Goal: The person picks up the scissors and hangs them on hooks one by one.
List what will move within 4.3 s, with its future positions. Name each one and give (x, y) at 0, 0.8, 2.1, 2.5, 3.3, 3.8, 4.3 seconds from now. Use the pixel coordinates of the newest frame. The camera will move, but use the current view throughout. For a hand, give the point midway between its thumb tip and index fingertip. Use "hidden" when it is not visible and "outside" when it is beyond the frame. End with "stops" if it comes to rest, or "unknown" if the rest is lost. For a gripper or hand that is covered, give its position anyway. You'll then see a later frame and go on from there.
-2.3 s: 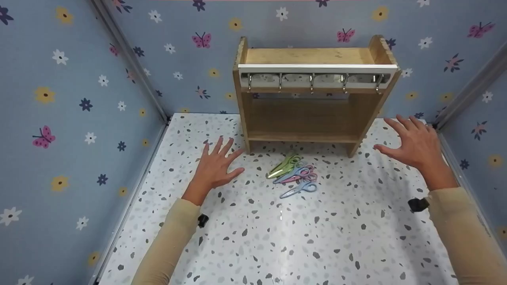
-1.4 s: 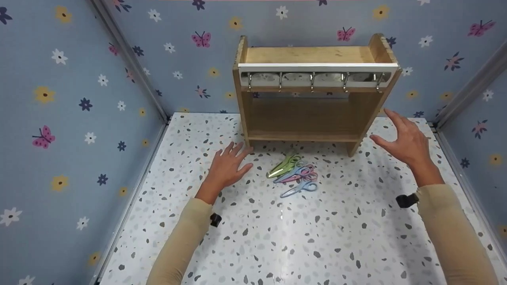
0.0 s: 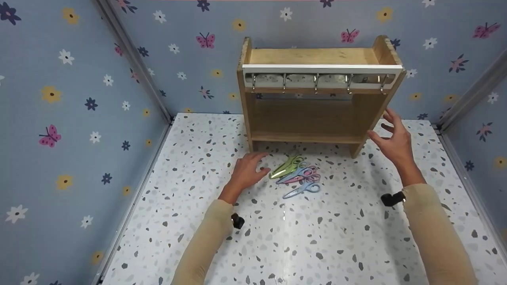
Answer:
left hand: (263, 158) (276, 163) (284, 173) stops

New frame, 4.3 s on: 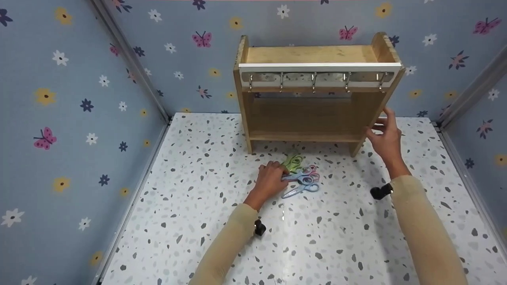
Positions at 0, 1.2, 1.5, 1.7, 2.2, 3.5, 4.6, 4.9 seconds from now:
blue scissors: (295, 177) (295, 176) (295, 176) (294, 177) (293, 177) (288, 165) (282, 150) (279, 146)
left hand: (281, 173) (280, 173) (280, 173) (279, 174) (279, 174) (274, 163) (267, 151) (265, 147)

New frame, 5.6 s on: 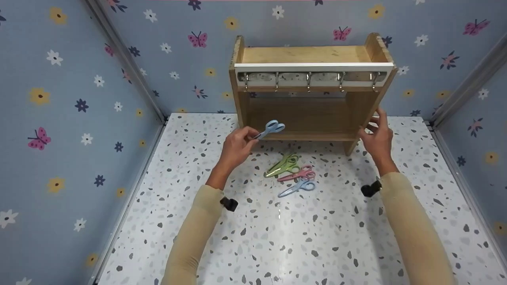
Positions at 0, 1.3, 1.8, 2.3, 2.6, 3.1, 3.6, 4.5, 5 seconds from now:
blue scissors: (267, 131) (252, 114) (249, 108) (247, 106) stops
left hand: (253, 135) (238, 120) (236, 115) (236, 113) (235, 111) (236, 113) (239, 116) (238, 120) (237, 123)

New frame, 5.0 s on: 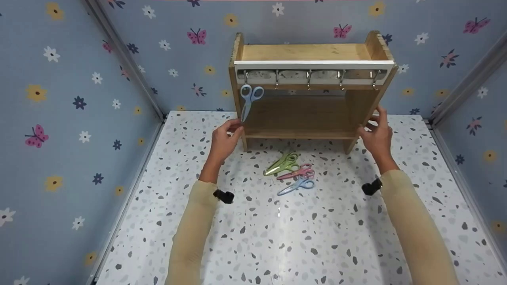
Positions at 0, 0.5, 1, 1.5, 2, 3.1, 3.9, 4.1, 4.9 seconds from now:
left hand: (237, 121) (237, 124) (242, 128) (247, 132) (253, 134) (265, 147) (268, 155) (269, 158) (270, 166)

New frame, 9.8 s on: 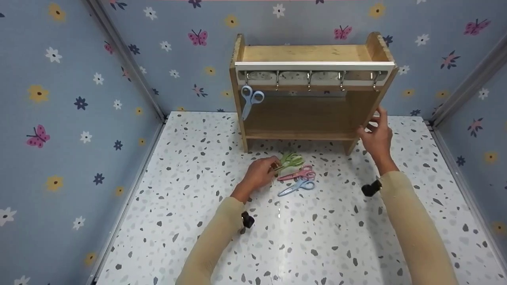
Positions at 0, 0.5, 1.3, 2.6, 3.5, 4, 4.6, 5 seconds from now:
light green scissors: (287, 165) (287, 161) (287, 154) (286, 139) (284, 129) (281, 121) (279, 114) (279, 110)
left hand: (273, 165) (273, 161) (272, 154) (270, 143) (268, 135) (265, 128) (265, 122) (264, 119)

